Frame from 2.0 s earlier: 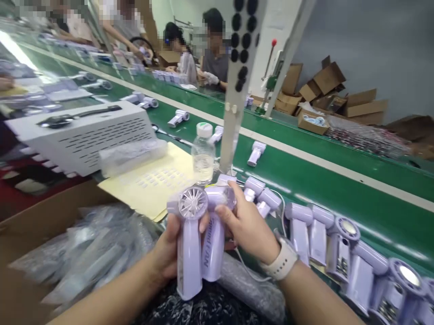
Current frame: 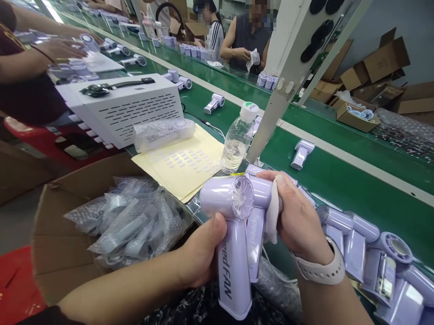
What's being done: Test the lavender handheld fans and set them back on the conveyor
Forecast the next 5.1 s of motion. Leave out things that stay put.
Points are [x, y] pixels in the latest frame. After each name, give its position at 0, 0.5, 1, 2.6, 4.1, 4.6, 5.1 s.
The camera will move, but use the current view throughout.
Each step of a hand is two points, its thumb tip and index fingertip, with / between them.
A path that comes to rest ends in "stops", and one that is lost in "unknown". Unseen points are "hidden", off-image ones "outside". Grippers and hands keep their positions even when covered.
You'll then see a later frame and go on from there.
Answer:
lavender handheld fan: [257, 223] [256, 203] [255, 202] [249, 192] hidden hidden hidden
lavender handheld fan: [302, 153] [302, 153] [302, 153] [302, 153] [302, 153] [302, 153] [356, 171]
white wiping cloth: [274, 209] [276, 195] [276, 192] [276, 176] [227, 184] stops
white charging cable: [277, 262] [277, 262] [277, 262] [277, 262] [277, 262] [277, 262] [293, 248]
left hand: [221, 215]/[256, 232] [246, 271]/[253, 294] [251, 273]/[250, 281] [253, 250]/[266, 257] [294, 233]/[303, 208] [348, 199]/[338, 185] [347, 172]/[339, 163]
right hand: [280, 175]/[258, 177] [282, 181]/[264, 186] [273, 181]/[263, 176] [268, 174]/[252, 173] outside outside [260, 236]/[261, 240]

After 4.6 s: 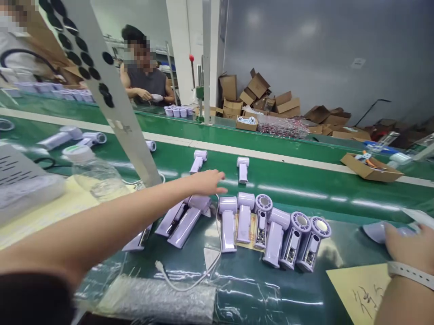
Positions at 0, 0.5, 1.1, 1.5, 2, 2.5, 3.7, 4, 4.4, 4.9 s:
lavender handheld fan: [243, 169] [242, 164] [231, 165] [228, 148] [210, 190] [206, 194] [195, 198] [200, 203] [201, 204] [188, 202]
lavender handheld fan: [198, 161] [198, 161] [219, 166] [218, 155] [189, 198] [187, 206] [176, 210] [183, 213] [183, 214] [165, 214]
white charging cable: [203, 275] [221, 249] [215, 248] [217, 250] [199, 251] [190, 231] [184, 244] [178, 243] [184, 241] [190, 243]
left hand: [229, 188]/[226, 180] [238, 166]/[234, 161] [227, 167]/[223, 164] [224, 155]/[223, 158] [132, 190]/[178, 206] [111, 209]/[169, 217] [92, 216]/[159, 222] [110, 217]/[166, 224] [113, 217]/[168, 223] [93, 202]/[146, 219]
right hand: [370, 209]/[382, 200] [160, 268]/[162, 271] [211, 239]/[208, 247] [215, 246]/[208, 249] [183, 258]/[186, 281] [175, 265]/[173, 289] [165, 263]/[166, 291] [166, 263]/[163, 290] [172, 259]/[166, 285] [160, 285]/[158, 304]

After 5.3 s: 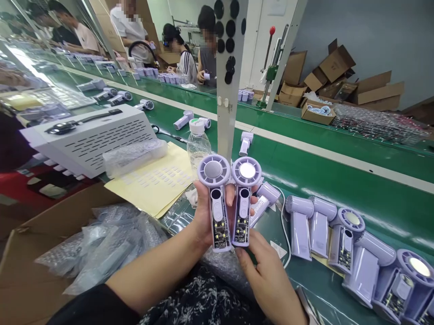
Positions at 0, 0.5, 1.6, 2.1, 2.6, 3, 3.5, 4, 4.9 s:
lavender handheld fan: [243, 200] hidden [130, 207] [129, 208] [143, 208] [163, 213] [210, 241] [215, 239] [223, 241]
lavender handheld fan: [217, 200] hidden [108, 220] [104, 221] [116, 218] [136, 220] [182, 238] [183, 238] [195, 235]
white wiping cloth: [192, 196] [192, 196] [192, 196] [192, 196] [192, 196] [206, 194] [232, 215] [248, 215] [270, 214]
white charging cable: [286, 244] [266, 273] stops
clear plastic bottle: [198, 147] [198, 147] [212, 244] [210, 184] [209, 145] stops
right hand: [238, 246]/[226, 243] [210, 174]/[227, 147] [208, 214]/[190, 244] unknown

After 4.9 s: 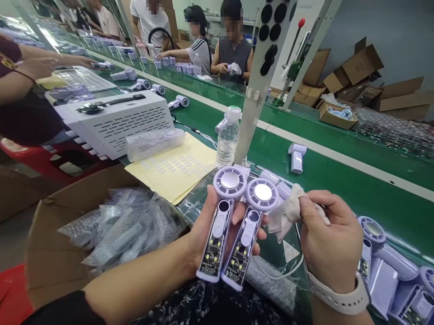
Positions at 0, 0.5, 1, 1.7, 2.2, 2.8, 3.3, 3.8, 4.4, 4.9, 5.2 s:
lavender handheld fan: [249, 232] [255, 232] [257, 253] [274, 217] [367, 260] [371, 261] [348, 255] [343, 249] [350, 252] stops
lavender handheld fan: [220, 222] [230, 221] [241, 238] [229, 203] [292, 213] [307, 214] [286, 211] [284, 210] [285, 210] [287, 211] [288, 214]
white wiping cloth: [288, 212] [289, 212] [275, 212] [234, 189] [217, 179] stops
left hand: [211, 183]/[236, 223] [215, 184]/[242, 225] [223, 202]/[252, 246] [238, 210]/[240, 191] [306, 237]/[301, 211] [318, 239]/[319, 213] [300, 225]/[292, 211] [297, 223]/[290, 212] [296, 224]/[290, 212] [297, 225]/[291, 214] [302, 240]/[293, 216]
right hand: [297, 198]/[299, 203] [293, 203]/[293, 208] [274, 207]/[272, 207] [271, 231]/[262, 209] [361, 267]/[342, 245] [368, 269]/[347, 243] [348, 255]/[327, 242] [347, 253]/[324, 235] [348, 252]/[328, 238] [349, 255]/[329, 240] [349, 253]/[329, 242]

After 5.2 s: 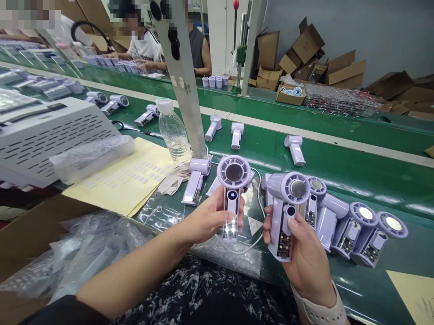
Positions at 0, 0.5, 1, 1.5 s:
lavender handheld fan: [288, 215] [294, 216] [294, 227] [288, 225]
lavender handheld fan: [232, 196] [242, 197] [246, 203] [255, 216]
left hand: [241, 216]/[240, 196] [253, 211]/[248, 199] [264, 219]/[251, 198] [256, 206]/[258, 202]
right hand: [285, 214]/[273, 210] [293, 215]/[277, 212] [309, 216]/[280, 214] [303, 212]/[287, 212]

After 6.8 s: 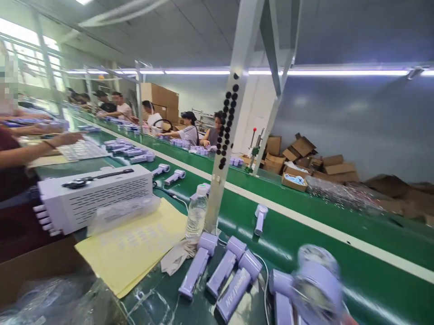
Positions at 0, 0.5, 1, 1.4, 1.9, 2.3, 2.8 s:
lavender handheld fan: hidden [231, 298] [199, 262] [216, 263] [226, 270] [220, 275] [222, 289]
lavender handheld fan: hidden [250, 282] [221, 250] [233, 256] [243, 260] [242, 263] [243, 269]
white charging cable: [266, 293] [266, 293] [266, 293] outside outside outside [269, 318]

